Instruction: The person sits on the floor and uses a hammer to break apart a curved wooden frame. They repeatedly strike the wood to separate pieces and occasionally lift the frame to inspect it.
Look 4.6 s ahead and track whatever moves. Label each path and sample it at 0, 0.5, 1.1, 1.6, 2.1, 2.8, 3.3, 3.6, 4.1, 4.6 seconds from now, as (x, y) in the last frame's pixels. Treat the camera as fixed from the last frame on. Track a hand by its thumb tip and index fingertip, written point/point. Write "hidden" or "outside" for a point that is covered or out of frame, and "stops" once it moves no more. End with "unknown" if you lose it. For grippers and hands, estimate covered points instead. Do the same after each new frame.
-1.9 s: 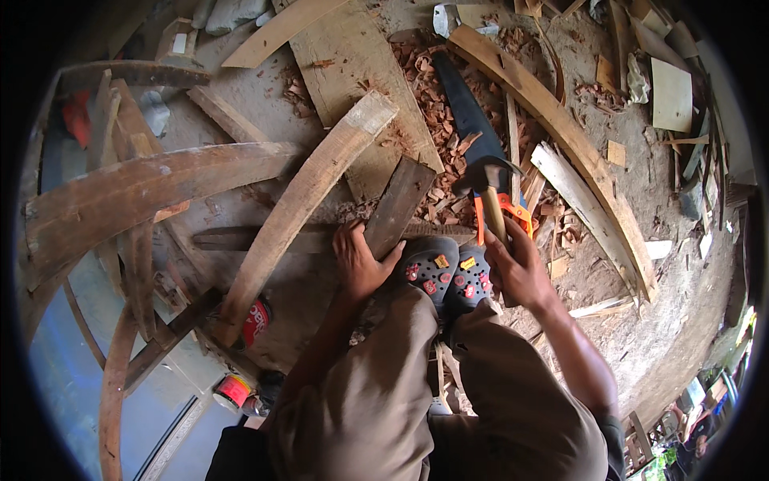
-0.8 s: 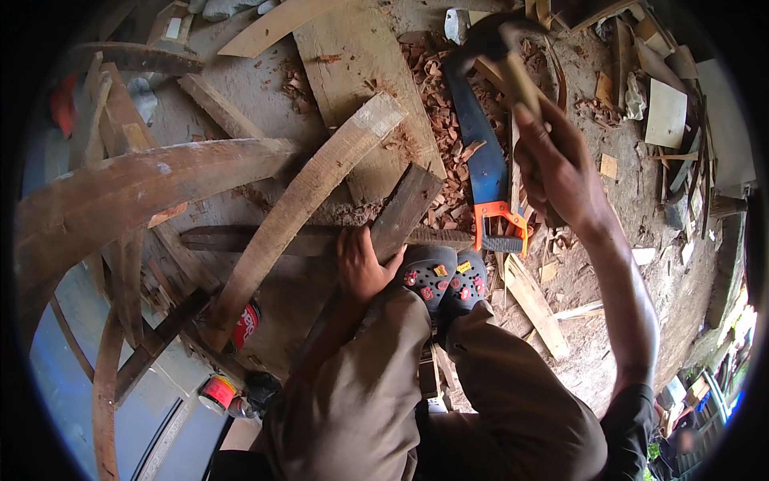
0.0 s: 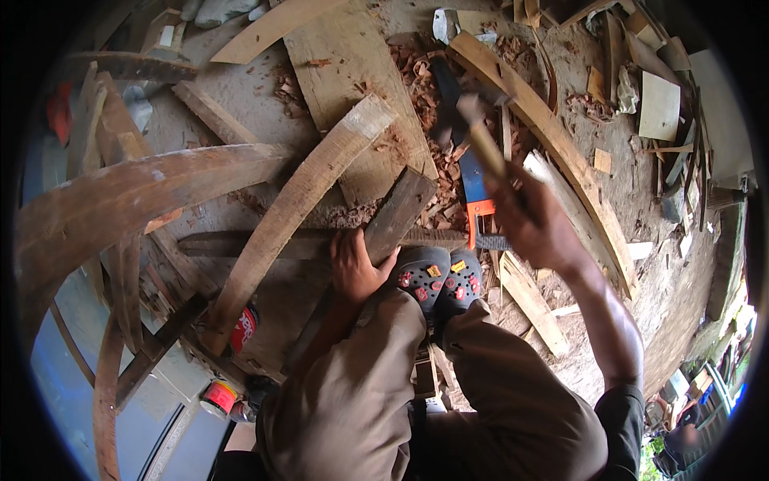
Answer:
claw hammer with wooden handle: (483, 142) (485, 141) (497, 90) (468, 158) (474, 176) (533, 86) (477, 186) (529, 102) (522, 190) (510, 234)
straight dark wooden beam: (380, 243) (378, 243) (379, 243) (378, 245) (380, 249) (377, 251) (380, 256) (376, 257) (373, 257) (353, 251)
left hand: (394, 248)/(361, 223) (394, 250)/(362, 224) (394, 251)/(362, 225) (394, 253)/(362, 227) (394, 257)/(364, 231) (391, 259)/(362, 231) (391, 264)/(365, 234) (389, 266)/(362, 235) (380, 268)/(357, 236) (341, 230)/(360, 221)
right hand: (491, 180)/(490, 164) (503, 161)/(497, 173) (505, 107)/(498, 123) (485, 174)/(479, 172) (490, 188)/(484, 190) (536, 110)/(515, 117) (498, 200)/(489, 188) (527, 143)/(509, 143) (523, 214)/(515, 225) (510, 252)/(500, 258)

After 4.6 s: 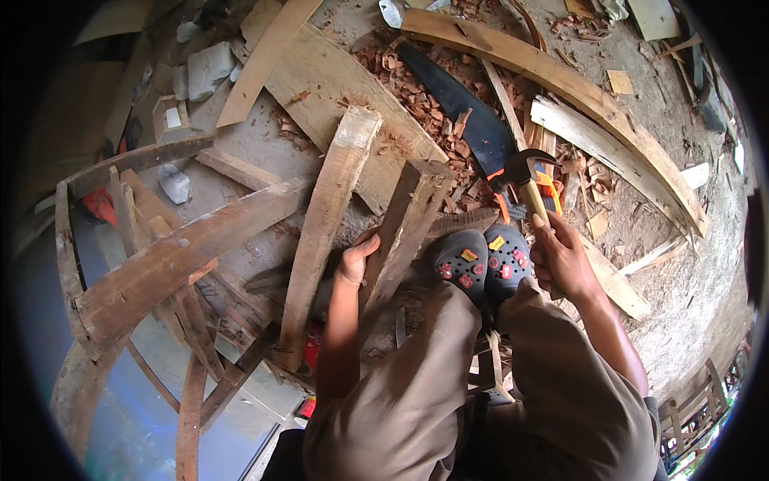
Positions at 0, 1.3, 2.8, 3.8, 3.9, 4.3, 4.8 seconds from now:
claw hammer with wooden handle: (532, 197) (523, 181) (473, 152) (551, 119) (540, 122) (513, 151) (509, 128)
straight dark wooden beam: (390, 255) (412, 240) (445, 219) (441, 225) stops
left hand: (371, 238)/(392, 225) (424, 224)/(399, 218) (479, 200)/(437, 188) (467, 215)/(421, 216) (468, 216)/(420, 217) (467, 215)/(424, 208) (466, 221)/(417, 225)
right hand: (536, 218)/(532, 227) (522, 211)/(515, 204) (488, 163)/(509, 190) (560, 119)/(542, 132) (544, 131)/(529, 146) (532, 157)/(521, 181) (527, 152)/(520, 178)

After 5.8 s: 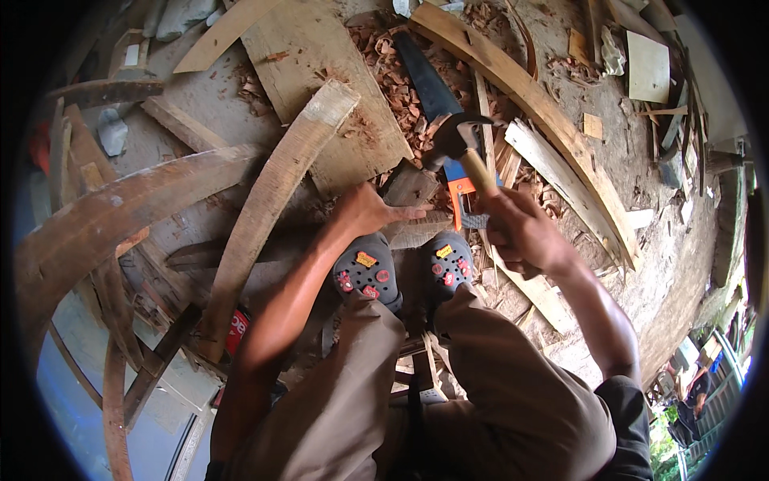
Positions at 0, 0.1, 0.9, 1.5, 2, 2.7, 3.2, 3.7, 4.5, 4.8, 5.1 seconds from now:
claw hammer with wooden handle: (476, 168) (479, 160) (476, 159) (472, 161) (492, 179) (506, 221) (505, 224) (415, 270) (480, 268) (566, 216) (580, 160)
straight dark wooden beam: (389, 224) (387, 223) (386, 221) (384, 223) (389, 217) (343, 230) (323, 234) (340, 233) (364, 240) (400, 177) (441, 154)
left hand: (421, 217)/(370, 211) (422, 217)/(371, 212) (413, 217)/(370, 197) (414, 219)/(366, 210) (416, 222)/(373, 175) (379, 202)/(361, 149) (333, 171)/(339, 160) (360, 164)/(366, 148) (298, 285)/(306, 260) (308, 262)/(297, 256) (397, 262)/(389, 266)
right hand: (492, 183)/(482, 212) (508, 176)/(493, 202) (491, 183)/(477, 208) (473, 189)/(471, 220) (498, 193)/(480, 216) (505, 238)/(485, 253) (510, 246)/(491, 263) (440, 277)/(441, 309) (497, 297)/(495, 312) (570, 258)/(555, 262) (547, 201)/(550, 198)

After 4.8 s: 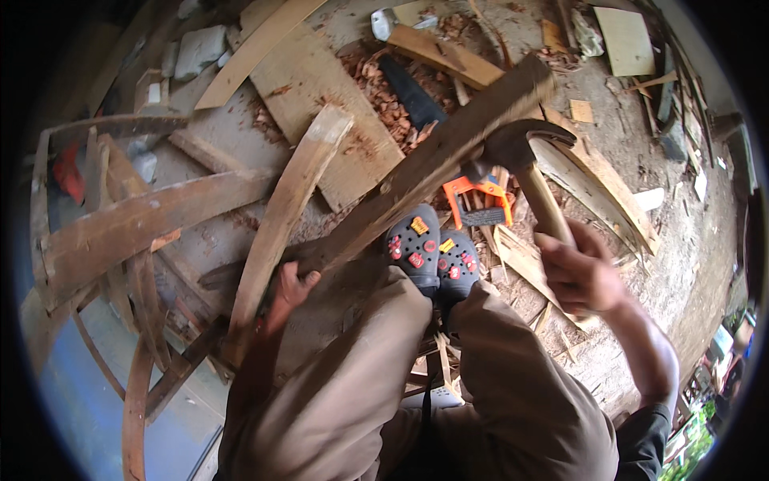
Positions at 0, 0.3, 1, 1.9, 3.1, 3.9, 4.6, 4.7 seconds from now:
claw hammer with wooden handle: (537, 192) (543, 137) (456, 237) (481, 224) (466, 126) (459, 133) (447, 216) (424, 247)
straight dark wooden beam: (402, 190) (428, 162) (376, 147) (374, 157) (396, 154) (396, 150) (384, 167) (380, 163)
left hand: (323, 273)/(315, 270) (398, 265)/(395, 271) (424, 198)/(421, 173) (378, 198)/(349, 181) (399, 200)/(361, 172) (395, 198)/(364, 170) (365, 186)/(361, 173) (352, 184)/(345, 167)
right hand: (545, 232)/(537, 242) (516, 182)/(523, 181) (468, 275)/(475, 257) (478, 266)/(485, 259) (456, 155)/(475, 134) (458, 169)/(471, 131) (451, 251)/(451, 220) (433, 272)/(432, 244)

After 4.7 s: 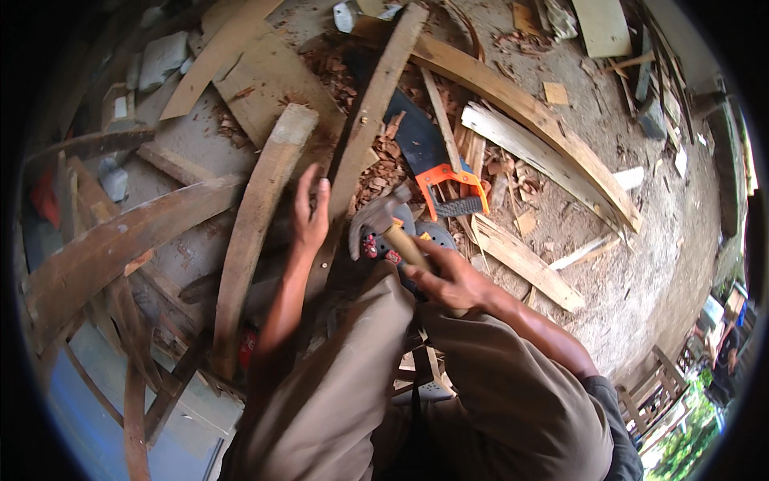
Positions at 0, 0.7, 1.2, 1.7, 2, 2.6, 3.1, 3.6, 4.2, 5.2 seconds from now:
claw hammer with wooden handle: (401, 243) (370, 200) (378, 206) (377, 207) (378, 208) (406, 209) (421, 102) (408, 112) (418, 121) (412, 134)
straight dark wooden beam: (351, 159) (343, 145) (347, 145) (345, 150) (346, 146) (348, 150) (361, 146) (359, 148) stops
left hand: (323, 183)/(315, 165) (351, 206)/(351, 197) (357, 205)/(353, 199) (357, 206)/(354, 201) (357, 207)/(353, 199) (333, 178)/(329, 181) (358, 185)/(332, 184) (358, 189)/(329, 187) (361, 187)/(330, 184) (359, 194)/(325, 188)
right hand: (412, 268)/(409, 239) (380, 131)/(378, 123) (351, 122)/(347, 109) (354, 118)/(355, 105) (389, 136)/(407, 146) (422, 241)/(420, 205) (413, 132)/(420, 115) (409, 144)/(416, 128) (418, 155)/(428, 139) (408, 178)/(425, 147)

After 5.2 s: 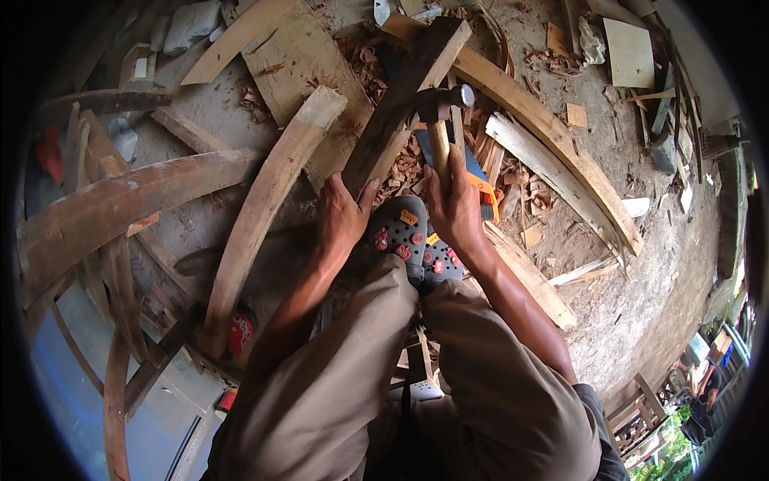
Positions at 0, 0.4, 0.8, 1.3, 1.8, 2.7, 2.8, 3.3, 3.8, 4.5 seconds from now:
claw hammer with wooden handle: (439, 135) (442, 139) (443, 139) (439, 135) (475, 157) (422, 128) (418, 133) (426, 135) (453, 122) (473, 197)
straight dark wooden beam: (380, 144) (382, 142) (381, 143) (376, 142) (364, 152) (369, 139) (364, 139) (367, 144) (372, 151) (374, 160)
left hand: (375, 186)/(342, 175) (376, 185)/(343, 174) (379, 188)/(343, 173) (378, 196)/(338, 168) (360, 195)/(334, 177) (377, 194)/(331, 171) (375, 200)/(328, 177) (372, 198)/(331, 176) (365, 203)/(332, 175) (367, 211)/(338, 168)
right hand: (429, 177)/(449, 149) (428, 178)/(447, 155) (431, 177)/(443, 170) (431, 178)/(445, 156) (494, 189)/(494, 171) (424, 141)/(422, 157) (414, 154)/(420, 174) (421, 159)/(429, 169) (465, 158)/(473, 154) (471, 223)/(476, 232)

